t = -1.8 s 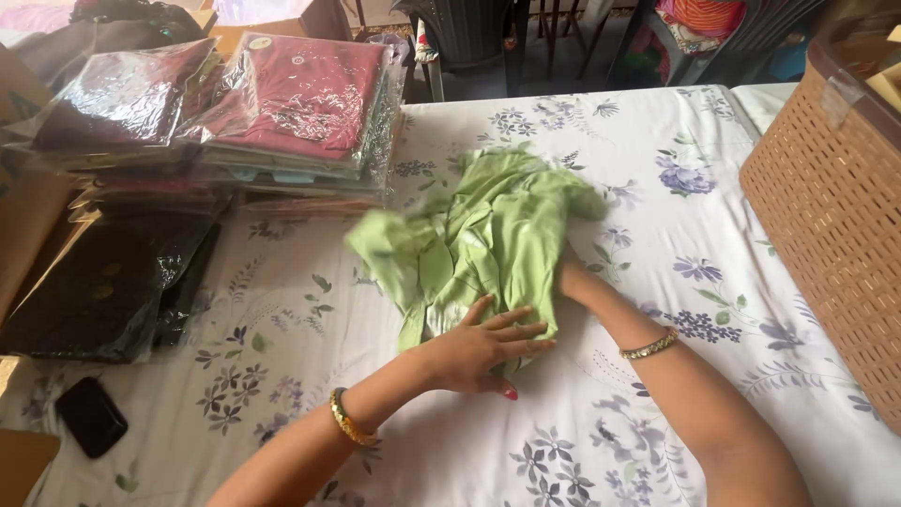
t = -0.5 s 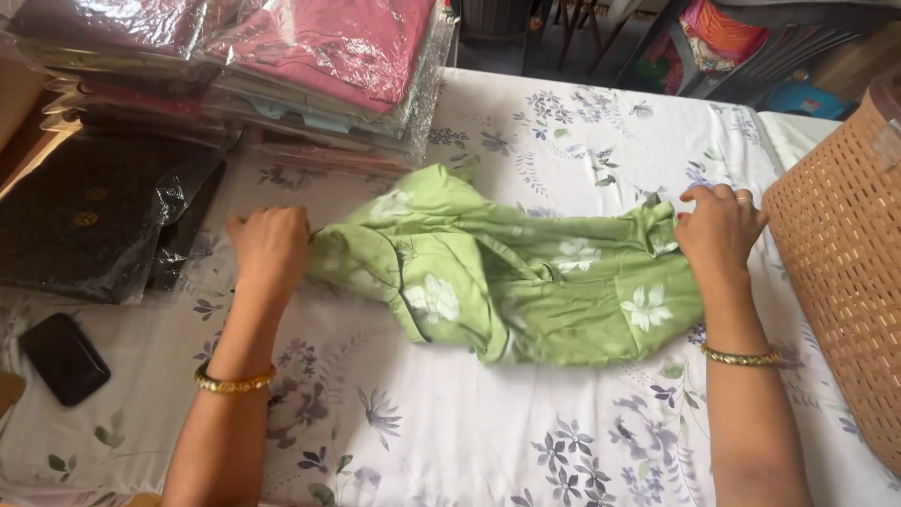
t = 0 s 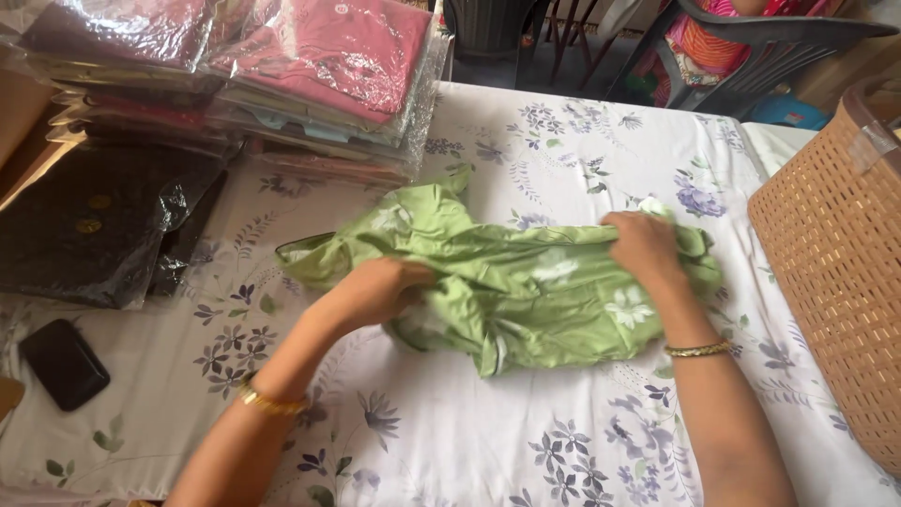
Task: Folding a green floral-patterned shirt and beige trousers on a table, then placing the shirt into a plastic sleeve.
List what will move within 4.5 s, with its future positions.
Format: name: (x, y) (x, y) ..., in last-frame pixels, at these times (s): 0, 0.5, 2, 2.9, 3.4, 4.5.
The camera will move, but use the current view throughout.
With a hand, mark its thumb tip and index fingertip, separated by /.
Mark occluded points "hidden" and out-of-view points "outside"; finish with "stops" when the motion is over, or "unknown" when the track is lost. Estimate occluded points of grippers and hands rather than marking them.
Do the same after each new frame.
green floral shirt: (496, 286) (478, 333) (480, 285) (479, 340) (483, 335) (475, 325)
left hand: (418, 305)/(434, 286) (382, 246)/(385, 224) (247, 214)/(214, 213) (333, 242)/(340, 216) (343, 200)/(344, 183) (338, 220)/(322, 172)
right hand: (617, 242)/(602, 223) (634, 235)/(620, 217) outside (666, 233)/(656, 220) (659, 205)/(648, 198) (653, 246)/(650, 231)

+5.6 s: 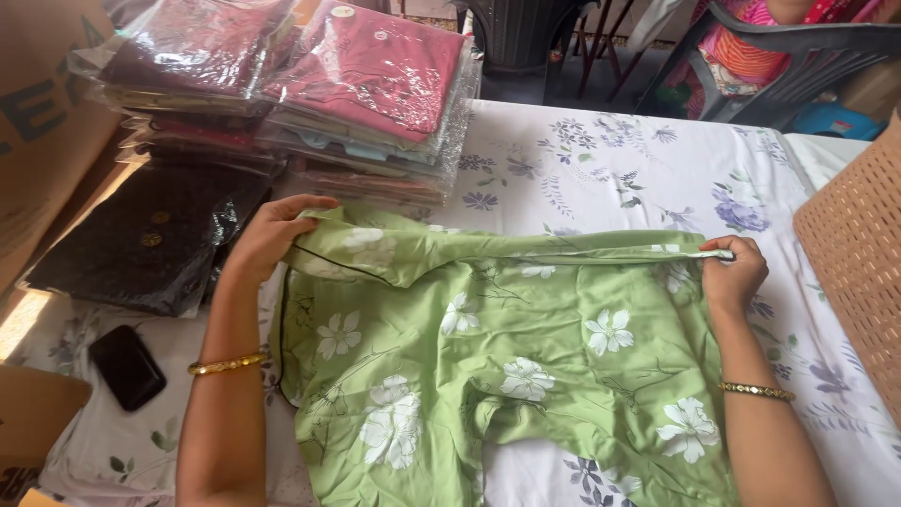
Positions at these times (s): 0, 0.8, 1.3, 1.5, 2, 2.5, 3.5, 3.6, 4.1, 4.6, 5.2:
left hand: (318, 221)/(336, 202) (345, 232)/(346, 212) (349, 251)/(354, 217) (350, 254)/(365, 221) (360, 234)/(344, 182) (327, 235)/(321, 199) (395, 233)/(395, 213) (433, 272)/(439, 230) (369, 267)/(370, 233) (314, 231)/(326, 218) (336, 254)/(350, 244)
right hand: (712, 256)/(705, 246) (731, 246)/(718, 254) (694, 278)/(699, 253) (691, 267)/(688, 245) (694, 248)/(701, 226) (706, 279)/(712, 240) (628, 266)/(622, 239) (584, 296)/(580, 258) (695, 300)/(709, 272) (651, 289)/(651, 278) (650, 289)/(657, 258)

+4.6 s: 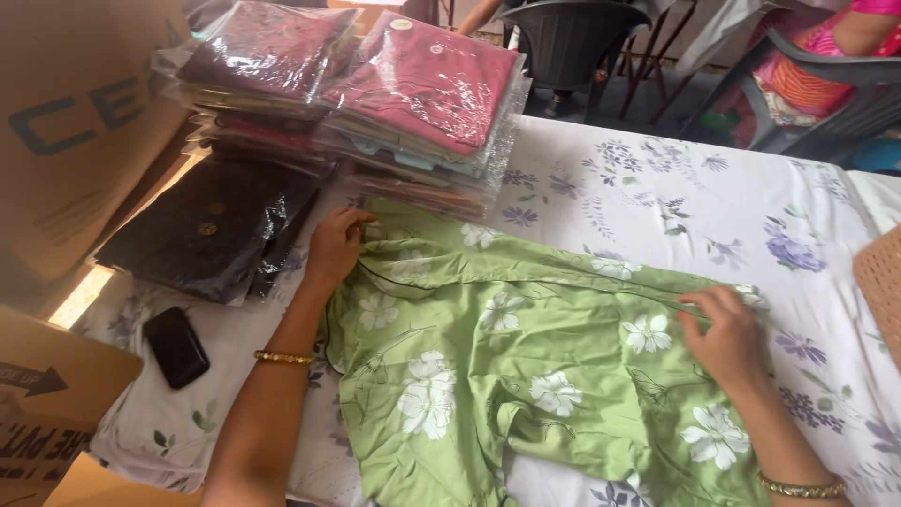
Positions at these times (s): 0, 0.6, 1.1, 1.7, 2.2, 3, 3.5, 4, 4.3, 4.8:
green floral shirt: (528, 349) (530, 345) (532, 349) (526, 351) (526, 314) (521, 313) (514, 316) (503, 340) (505, 338) (512, 338)
left hand: (359, 229)/(371, 217) (379, 252)/(393, 244) (381, 227)/(382, 217) (558, 299)/(583, 281) (571, 399)/(604, 364) (683, 358)/(698, 331) (529, 393)/(616, 352) (361, 444)/(381, 384) (363, 367)/(374, 320) (372, 231)/(334, 196)
right hand: (691, 312)/(692, 301) (689, 313)/(699, 281) (711, 288)/(708, 272) (721, 290)/(708, 281) (701, 282)/(693, 266) (705, 367)/(699, 302) (750, 336)/(740, 325) (725, 407)/(689, 372) (777, 409)/(748, 385) (732, 287)/(733, 275)

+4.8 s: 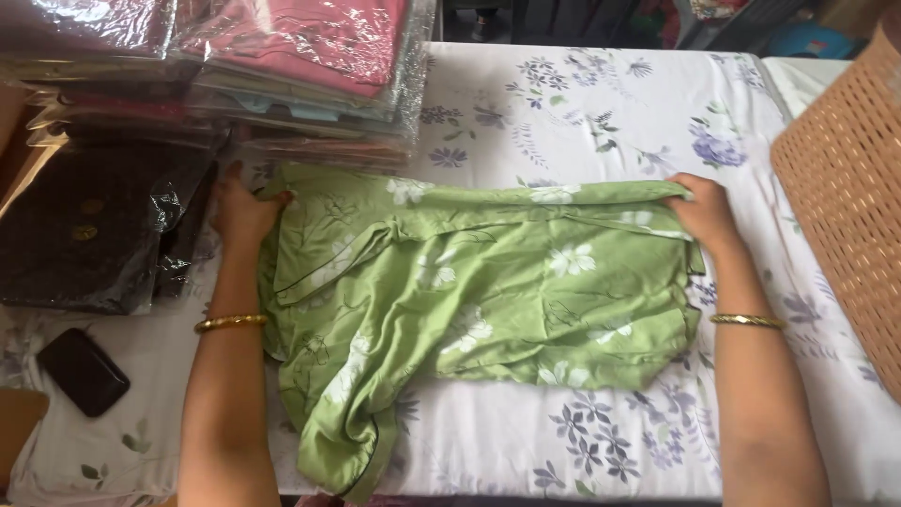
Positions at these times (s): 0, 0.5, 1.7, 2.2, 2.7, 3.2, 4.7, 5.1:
green floral shirt: (458, 284) (456, 281) (462, 288) (469, 256) (462, 266) (468, 249) (457, 252) (458, 258)
right hand: (662, 199)/(662, 186) (658, 193)/(676, 151) (738, 401)/(751, 390) (680, 255)/(683, 236) (415, 365)/(384, 347) (372, 236)/(344, 223) (675, 281)/(679, 267) (676, 277)/(666, 234)

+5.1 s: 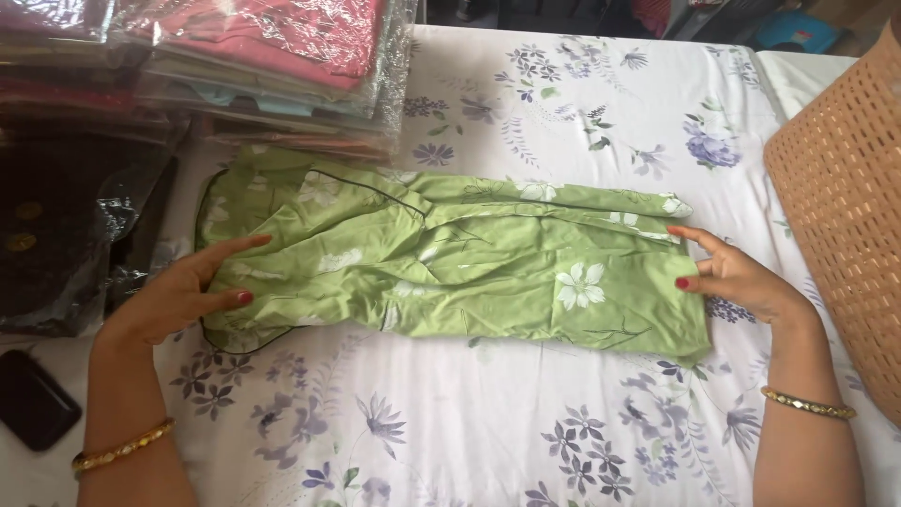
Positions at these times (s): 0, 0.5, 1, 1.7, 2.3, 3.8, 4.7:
green floral shirt: (450, 263) (444, 255) (447, 241) (453, 273) (449, 270) (448, 259) (450, 261)
left hand: (252, 291)/(262, 239) (234, 288)/(245, 239) (185, 252)/(183, 225) (257, 289)/(258, 251) (431, 276)/(447, 242) (597, 250)/(618, 214) (680, 208)/(676, 205)
right hand: (677, 283)/(667, 236) (695, 331)/(676, 290) (741, 276)/(750, 262) (690, 334)/(686, 309) (646, 236)/(646, 213) (682, 251)/(665, 221) (669, 254)/(671, 245)

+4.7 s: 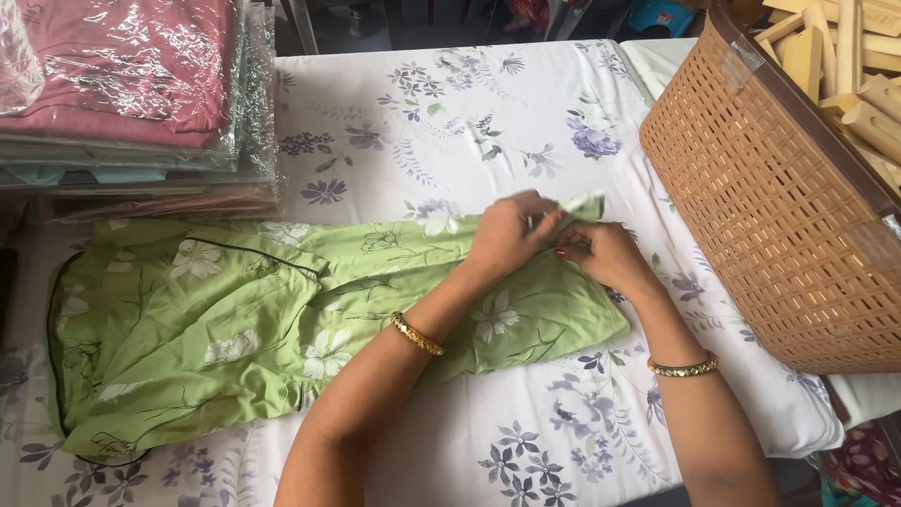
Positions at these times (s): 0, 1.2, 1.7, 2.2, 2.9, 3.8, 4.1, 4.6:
green floral shirt: (352, 306) (366, 318) (358, 321) (358, 325) (381, 352) (390, 351) (382, 353) (380, 356)
left hand: (556, 212)/(555, 209) (305, 315)/(316, 290) (118, 376)/(106, 327) (120, 432)/(145, 377) (146, 488)/(148, 413) (159, 375)/(144, 361) (163, 340)/(147, 313) (151, 448)/(144, 401)
right hand: (566, 252)/(566, 243) (522, 279)/(508, 236) (535, 288)/(520, 250) (596, 314)/(547, 270) (595, 282)/(575, 252) (562, 239)/(561, 235) (551, 246)/(540, 225) (523, 275)/(512, 257)

